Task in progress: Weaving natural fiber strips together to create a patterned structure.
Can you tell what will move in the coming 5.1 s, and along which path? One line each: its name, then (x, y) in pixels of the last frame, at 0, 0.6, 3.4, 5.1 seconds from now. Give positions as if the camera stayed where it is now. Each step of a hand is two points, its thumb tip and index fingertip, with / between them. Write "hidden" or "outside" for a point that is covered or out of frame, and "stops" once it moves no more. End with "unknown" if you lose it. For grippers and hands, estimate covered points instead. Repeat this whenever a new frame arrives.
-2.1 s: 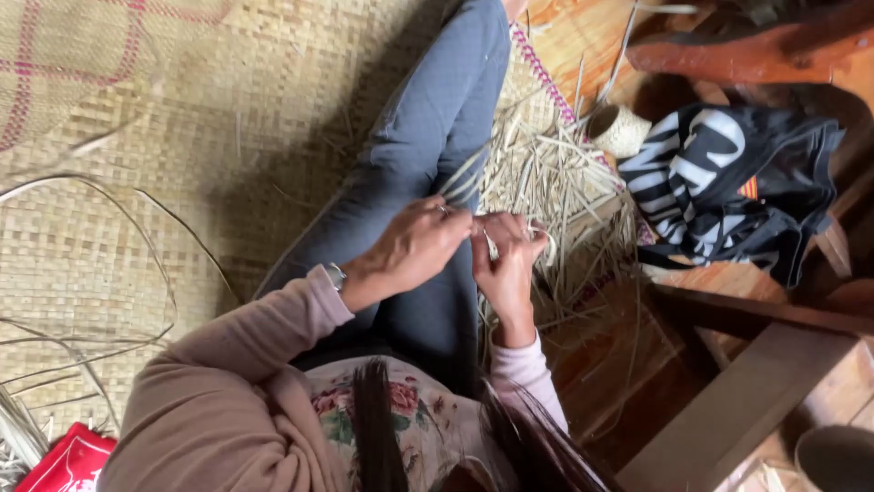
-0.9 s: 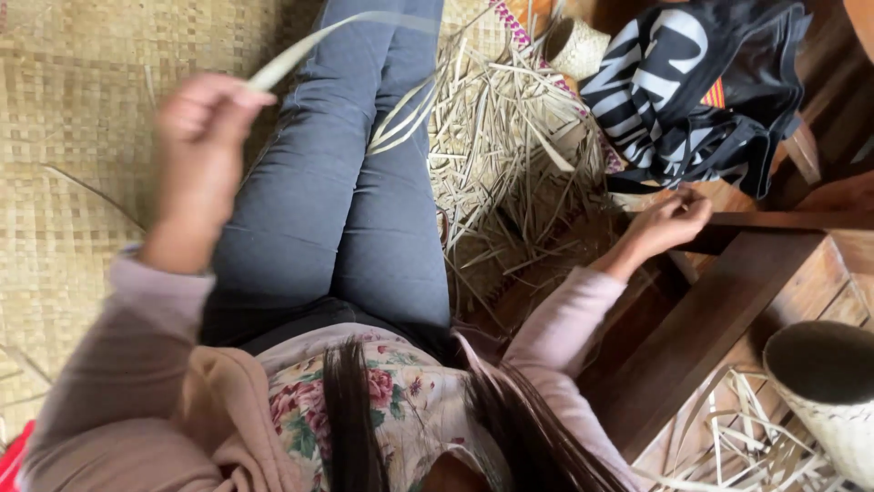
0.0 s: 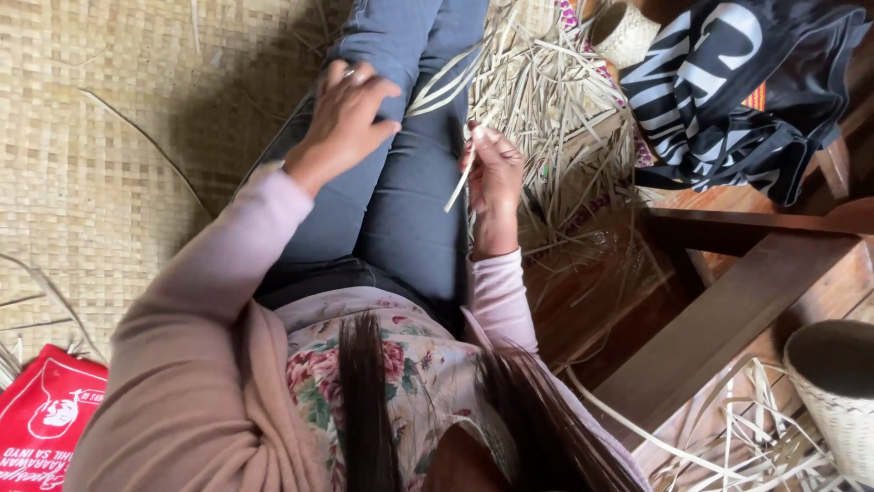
bundle of pale fiber strips: (442, 85) (447, 88) (415, 26) (448, 62)
single pale fiber strip: (471, 153) (440, 136) hidden hidden
left hand: (391, 123)/(393, 94) (421, 113)/(416, 107) unknown
right hand: (480, 131)/(475, 124) (457, 120)/(458, 118) (409, 51)/(407, 47) (445, 69)/(451, 75)

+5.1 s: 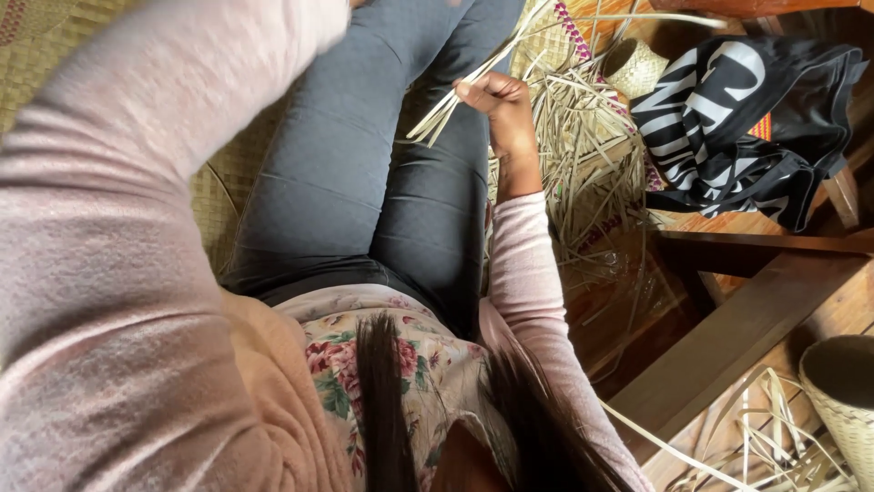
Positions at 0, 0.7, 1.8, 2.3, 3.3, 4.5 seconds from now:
bundle of pale fiber strips: (467, 85) (456, 105) (435, 118) (457, 109) (437, 122) (432, 122)
left hand: (453, 34)/(449, 43) (440, 136)/(437, 139) (425, 147)/(420, 150) (424, 156)/(422, 160) (421, 147)/(422, 143) (418, 144)/(415, 136)
right hand: (462, 91)/(467, 97) (451, 112)/(450, 110) (423, 143)/(425, 137) (507, 53)/(515, 61) (434, 142)/(435, 141) (431, 141)/(429, 137)

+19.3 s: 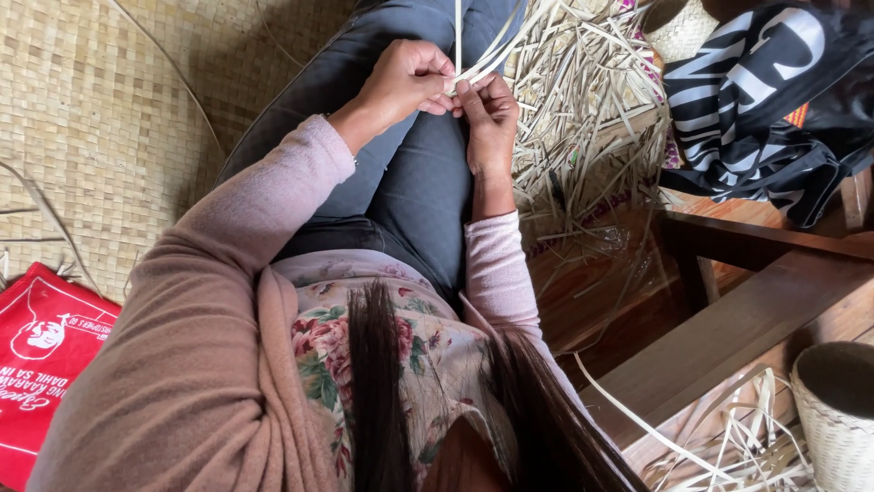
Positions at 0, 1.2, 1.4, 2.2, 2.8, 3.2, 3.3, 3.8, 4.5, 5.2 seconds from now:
right hand: (463, 85)/(465, 90) (465, 85)/(463, 85) (467, 83)/(464, 86) (465, 88)/(467, 93) (472, 86)/(471, 81) (471, 82)/(481, 79) (470, 84)/(471, 77) (470, 84)/(464, 80) (468, 83)/(472, 76) (474, 82)/(484, 72)

